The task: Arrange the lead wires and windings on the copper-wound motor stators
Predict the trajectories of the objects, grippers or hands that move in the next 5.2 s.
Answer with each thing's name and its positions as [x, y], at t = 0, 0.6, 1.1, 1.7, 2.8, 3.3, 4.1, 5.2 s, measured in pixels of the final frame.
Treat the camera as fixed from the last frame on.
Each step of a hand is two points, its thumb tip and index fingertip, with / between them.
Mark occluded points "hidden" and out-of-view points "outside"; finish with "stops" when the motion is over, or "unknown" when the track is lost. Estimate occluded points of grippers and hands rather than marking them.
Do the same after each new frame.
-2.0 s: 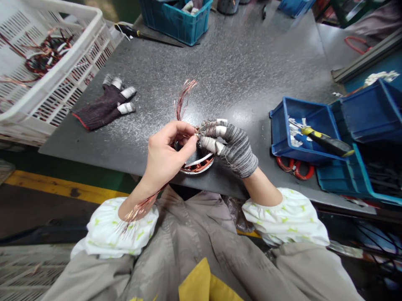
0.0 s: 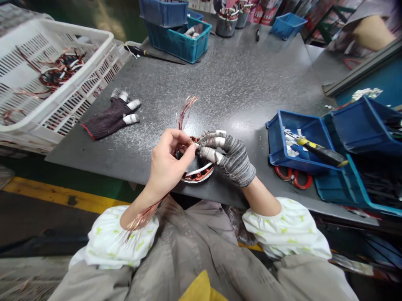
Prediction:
left hand: [196, 146]/[188, 145] [199, 149]/[200, 148] [198, 149]/[201, 145] [201, 142]/[198, 145] [200, 145]/[190, 143] [204, 146]/[204, 146] [200, 146]/[201, 145] [201, 146]/[191, 145]

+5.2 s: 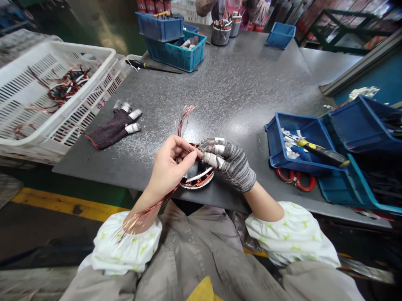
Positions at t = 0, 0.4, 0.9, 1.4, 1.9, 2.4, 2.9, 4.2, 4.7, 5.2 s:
left hand: [200, 152]/[190, 152] [206, 153]/[206, 150] [204, 153]/[203, 152] [202, 154]/[202, 154] [202, 153]/[200, 155] [203, 151]/[203, 152] [202, 154]/[201, 156] [199, 153]/[198, 156] [199, 153]/[194, 155] [206, 153]/[204, 147]

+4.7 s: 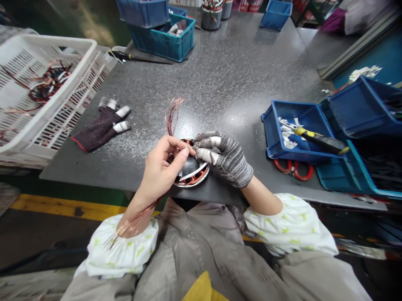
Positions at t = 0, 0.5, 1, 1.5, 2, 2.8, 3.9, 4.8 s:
left hand: [190, 150]/[185, 153] [197, 150]/[196, 143] [196, 148]/[194, 150] [193, 148]/[191, 151] [193, 150]/[190, 153] [193, 149]/[192, 151] [192, 150]/[193, 150] [192, 146]/[189, 151]

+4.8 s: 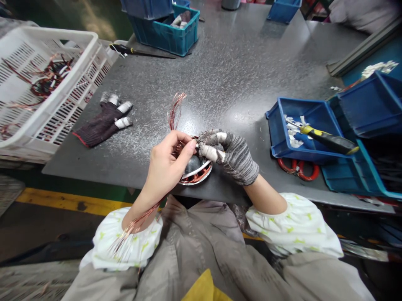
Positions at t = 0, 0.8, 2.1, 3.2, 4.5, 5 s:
copper-wound motor stator with lead wires: [193, 164] [193, 164] [193, 164] [194, 161] [189, 160] [187, 157]
left hand: [195, 143]/[192, 148] [196, 144]/[192, 148] [199, 147]/[194, 152] [186, 143]/[180, 143] [183, 164]/[193, 163] [192, 180]/[210, 172]
right hand: [195, 152]/[201, 149] [195, 152]/[200, 149] [195, 154]/[201, 149] [232, 131]/[225, 128] [237, 144]/[229, 157] [228, 146]/[224, 160]

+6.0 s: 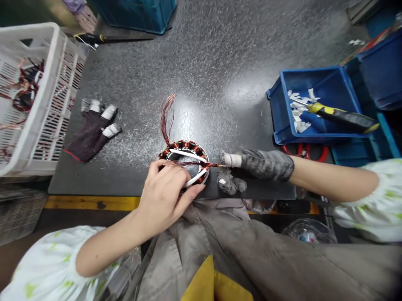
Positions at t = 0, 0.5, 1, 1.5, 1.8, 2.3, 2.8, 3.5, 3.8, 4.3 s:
copper-wound motor stator with lead wires: [184, 166] [181, 168] [183, 169] [183, 172] [183, 173] [183, 164] [186, 168] [193, 164] [190, 164] [191, 160]
left hand: [194, 182]/[189, 189] [186, 186]/[176, 193] [192, 184]/[192, 183] [199, 190]/[198, 191] [199, 193]/[197, 197] [193, 187]/[191, 176] [191, 197]/[197, 187] [184, 176]/[198, 164] [178, 175]/[195, 167] [178, 164]/[190, 157]
right hand: [216, 159]/[221, 187] [216, 170]/[221, 202] [229, 174]/[235, 177] [211, 179]/[218, 203] [205, 196]/[228, 203] [224, 157]/[226, 166] [219, 153]/[219, 157] [225, 143]/[225, 146] [211, 151]/[224, 151] [213, 136]/[222, 155]

